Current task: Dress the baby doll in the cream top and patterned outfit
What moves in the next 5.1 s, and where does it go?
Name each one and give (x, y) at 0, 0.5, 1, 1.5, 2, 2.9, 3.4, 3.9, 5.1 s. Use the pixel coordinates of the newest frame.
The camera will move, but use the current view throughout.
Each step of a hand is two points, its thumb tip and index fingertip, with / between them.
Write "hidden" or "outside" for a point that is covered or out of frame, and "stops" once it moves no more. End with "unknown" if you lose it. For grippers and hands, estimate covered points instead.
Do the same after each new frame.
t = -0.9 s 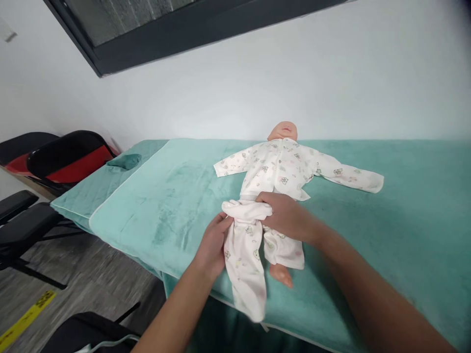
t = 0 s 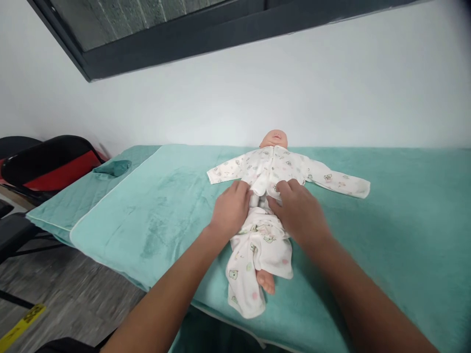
patterned baby pants: (256, 252) (256, 252) (257, 252) (260, 235) (265, 226) (261, 226) (270, 230) (276, 227) (270, 227)
cream long-sleeved baby top: (271, 171) (265, 163) (259, 155) stops
left hand: (249, 192)/(248, 194) (227, 202)/(226, 197) (238, 226)/(237, 225) (241, 177)/(240, 178) (245, 177)/(245, 185) (240, 173)/(238, 178) (251, 169)/(253, 166) (259, 182)/(261, 177) (254, 164)/(248, 167)

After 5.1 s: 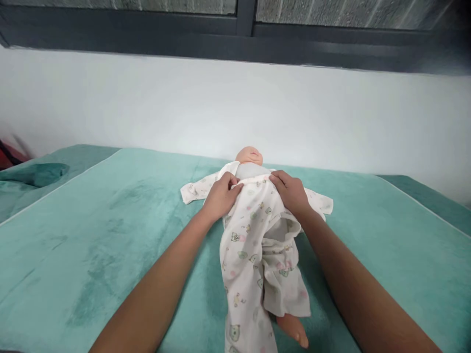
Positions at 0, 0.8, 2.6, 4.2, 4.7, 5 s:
patterned baby pants: (258, 255) (255, 243) (254, 247) (257, 251) stops
left hand: (242, 184)/(236, 187) (242, 173)/(232, 182) (237, 188)/(236, 188) unknown
right hand: (272, 176)/(267, 178) (254, 166)/(256, 170) (272, 196)/(268, 193) (280, 185)/(278, 182) (247, 167)/(245, 169) (237, 165)/(239, 166)

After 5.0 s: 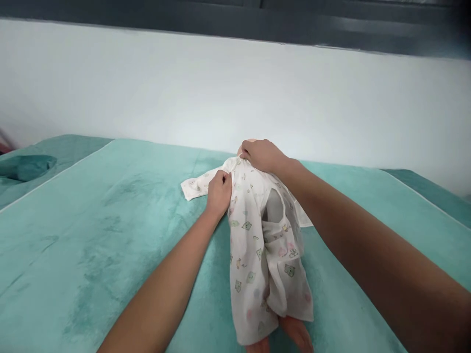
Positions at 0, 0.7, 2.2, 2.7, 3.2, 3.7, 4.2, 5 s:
patterned baby pants: (265, 250) (267, 258) (263, 247) (266, 245) (265, 248) (268, 267) stops
cream long-sleeved baby top: (250, 175) (250, 175) (250, 175) (250, 175) (250, 175) (250, 175) (257, 184) (254, 192)
baby doll: (258, 199) (258, 199) (256, 197) (258, 197) (258, 198) (259, 209) stops
left hand: (229, 176)/(230, 184) (242, 274)/(247, 266) (230, 214)/(232, 210) (239, 221)/(246, 213) (236, 219)/(240, 211) (213, 239)/(220, 241) (215, 208)/(208, 208) (188, 196)/(194, 186)
right hand: (243, 158)/(246, 160) (310, 319)/(304, 301) (279, 227)/(272, 223) unknown

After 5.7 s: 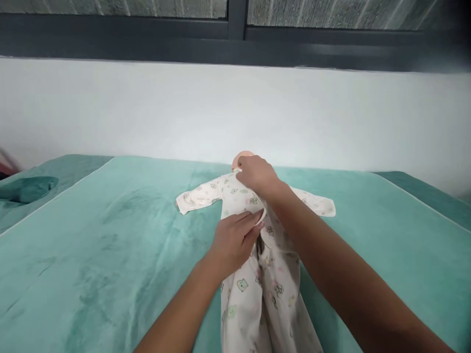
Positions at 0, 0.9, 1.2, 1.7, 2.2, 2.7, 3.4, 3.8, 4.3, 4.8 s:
left hand: (261, 224)/(266, 223) (249, 169)/(249, 173) (249, 164)/(251, 166) (253, 163)/(253, 165) (252, 167)/(253, 164) (250, 169)/(252, 163) (247, 177)/(253, 178) (252, 184)/(253, 186) (252, 180)/(252, 184) (256, 180)/(256, 189)
right hand: (242, 176)/(240, 172) (259, 174)/(262, 181) (259, 170)/(260, 177) (254, 167)/(252, 169) (251, 172)/(252, 171) (249, 175)/(252, 168) (254, 178)/(258, 185) (260, 186)/(258, 187) (263, 185)/(260, 183) (256, 189)/(258, 183)

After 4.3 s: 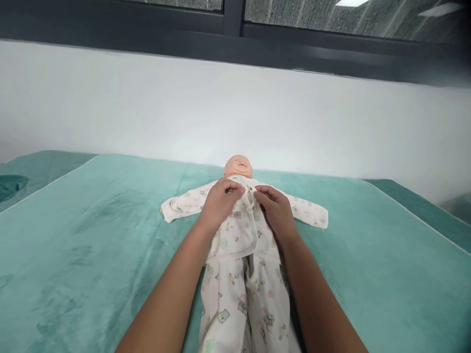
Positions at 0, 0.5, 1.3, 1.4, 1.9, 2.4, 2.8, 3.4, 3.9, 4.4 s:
left hand: (244, 190)/(244, 194) (248, 190)/(247, 199) (245, 206)/(246, 210) (245, 212)/(247, 216) (251, 206)/(249, 212) (256, 203)/(252, 207) (257, 205)/(251, 207) (258, 206)/(250, 207) (257, 212)/(250, 208) (252, 213)/(249, 202)
right hand: (255, 195)/(252, 192) (248, 200)/(250, 193) (249, 220)/(257, 220) (248, 225)/(255, 223) (255, 210)/(256, 215) (255, 205)/(254, 208) (255, 204)/(255, 207) (255, 214)/(254, 206) (250, 217)/(255, 209) (252, 219)/(256, 210)

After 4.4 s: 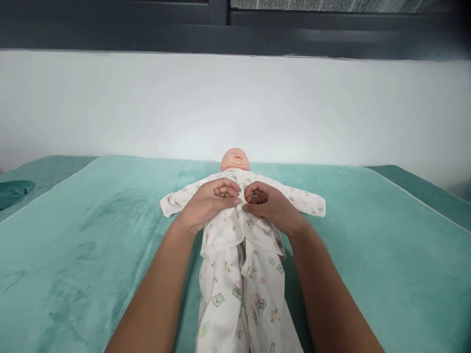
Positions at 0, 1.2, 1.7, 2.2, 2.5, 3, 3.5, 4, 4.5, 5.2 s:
patterned baby pants: (243, 296) (243, 296) (243, 296) (243, 296) (243, 296) (246, 293) (246, 296) (245, 303) (245, 316) (245, 316)
cream long-sleeved baby top: (241, 208) (241, 207) (238, 207) (236, 215) (235, 216) (239, 219) (239, 219) (239, 219) (240, 210) (240, 209)
left hand: (243, 202)/(241, 192) (241, 196)/(235, 210) (217, 226)/(211, 240) (210, 260)/(216, 257) (207, 255)/(208, 266) (197, 248)/(194, 271) (194, 248)/(194, 270) (191, 246)/(194, 264) (168, 215)/(166, 201) (151, 214)/(157, 193)
right hand: (244, 208)/(249, 200) (252, 192)/(253, 196) (244, 251)/(245, 235) (264, 240)/(266, 244) (255, 256)/(256, 262) outside outside outside (313, 211)/(325, 204) (315, 200)/(318, 193)

